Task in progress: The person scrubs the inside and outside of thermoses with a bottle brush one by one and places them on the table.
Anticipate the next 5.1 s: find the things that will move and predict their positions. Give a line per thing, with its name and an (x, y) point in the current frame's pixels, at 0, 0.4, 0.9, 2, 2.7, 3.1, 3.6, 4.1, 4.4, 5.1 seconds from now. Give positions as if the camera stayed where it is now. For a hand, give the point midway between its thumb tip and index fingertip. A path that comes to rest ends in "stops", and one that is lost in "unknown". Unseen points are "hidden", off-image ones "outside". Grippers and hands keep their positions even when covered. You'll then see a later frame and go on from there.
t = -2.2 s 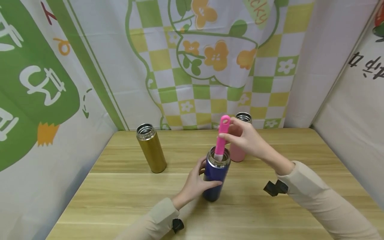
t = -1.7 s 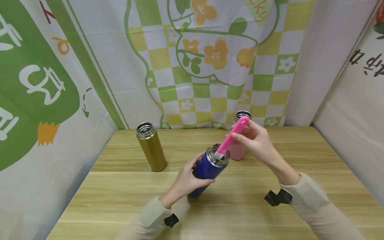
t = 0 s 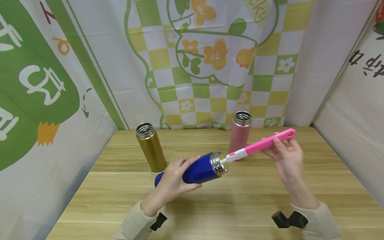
pink-handled bottle brush with yellow sponge: (239, 154) (245, 154) (244, 154) (221, 160) (226, 158) (234, 156) (242, 155) (246, 154) (245, 154) (238, 154)
right hand: (268, 136) (274, 136) (273, 136) (238, 148) (254, 144) (262, 140) (271, 139) (277, 138) (274, 138) (264, 140)

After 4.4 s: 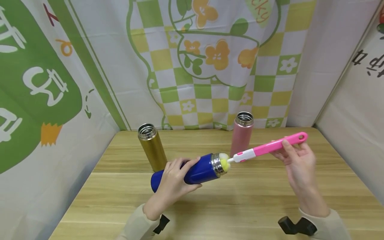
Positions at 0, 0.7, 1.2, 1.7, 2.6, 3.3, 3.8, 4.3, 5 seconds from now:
blue thermos: (188, 173) (187, 173) (190, 174) (198, 173) (194, 175) (191, 176) (188, 176) (177, 177) (180, 177)
pink-handled bottle brush with yellow sponge: (247, 155) (240, 155) (229, 159) (226, 160) (247, 155) (254, 154) (261, 153) (263, 151) (266, 148)
left hand: (195, 171) (194, 170) (198, 171) (204, 171) (199, 173) (198, 174) (195, 175) (186, 175) (187, 176)
right hand: (276, 139) (267, 140) (254, 144) (245, 147) (276, 136) (284, 136) (290, 137) unknown

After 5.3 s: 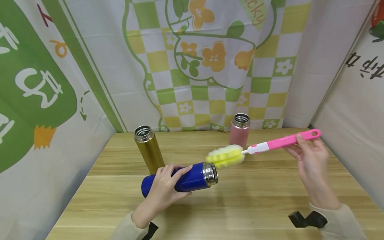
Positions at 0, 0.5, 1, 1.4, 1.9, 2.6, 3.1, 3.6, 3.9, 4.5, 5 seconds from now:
blue thermos: (179, 180) (180, 178) (180, 175) (181, 173) (179, 170) (180, 169) (182, 164) (186, 162) (189, 159) (195, 158) (196, 156)
pink-handled bottle brush with yellow sponge: (261, 147) (259, 142) (256, 141) (259, 144) (264, 154) (265, 154) (272, 149) (267, 144) (265, 137) (253, 130) (250, 136)
left hand: (186, 178) (188, 177) (188, 173) (189, 171) (187, 167) (185, 167) (183, 163) (183, 153) (183, 149) (186, 144) (186, 141)
right hand: (290, 135) (288, 133) (287, 134) (289, 136) (290, 140) (293, 141) (301, 141) (295, 137) (291, 134) (278, 126) (273, 130)

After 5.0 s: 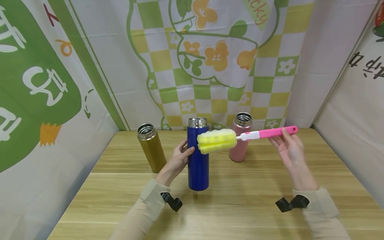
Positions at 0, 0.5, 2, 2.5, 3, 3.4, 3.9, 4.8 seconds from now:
pink-handled bottle brush with yellow sponge: (251, 135) (246, 151) (250, 127) (249, 124) (247, 135) (243, 149) (238, 160) (249, 157)
right hand: (275, 129) (268, 140) (273, 120) (273, 118) (267, 124) (260, 130) (251, 135) (264, 134)

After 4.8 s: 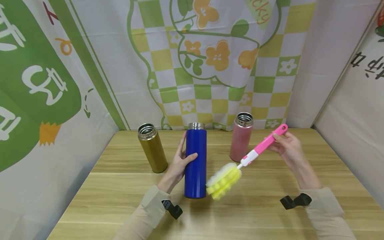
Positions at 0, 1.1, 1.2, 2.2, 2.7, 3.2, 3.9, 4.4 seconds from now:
blue thermos: (196, 161) (203, 163) (203, 163) (202, 160) (203, 158) (204, 161) (204, 165) (204, 164)
pink-handled bottle brush with yellow sponge: (250, 157) (253, 128) (253, 125) (247, 139) (241, 154) (242, 145) (251, 123) (250, 131)
left hand: (186, 141) (189, 145) (189, 145) (189, 143) (189, 141) (191, 143) (192, 146) (191, 146)
right hand: (265, 134) (275, 116) (275, 113) (264, 121) (254, 129) (258, 121) (271, 107) (269, 114)

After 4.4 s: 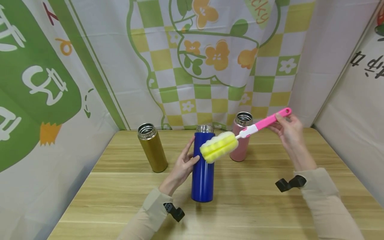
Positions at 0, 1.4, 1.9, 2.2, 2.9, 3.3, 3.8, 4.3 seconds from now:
pink-handled bottle brush with yellow sponge: (250, 131) (254, 152) (259, 150) (260, 147) (261, 131) (256, 121) (250, 130) (247, 148)
right hand: (268, 114) (270, 129) (275, 129) (279, 128) (283, 118) (279, 110) (271, 117) (264, 127)

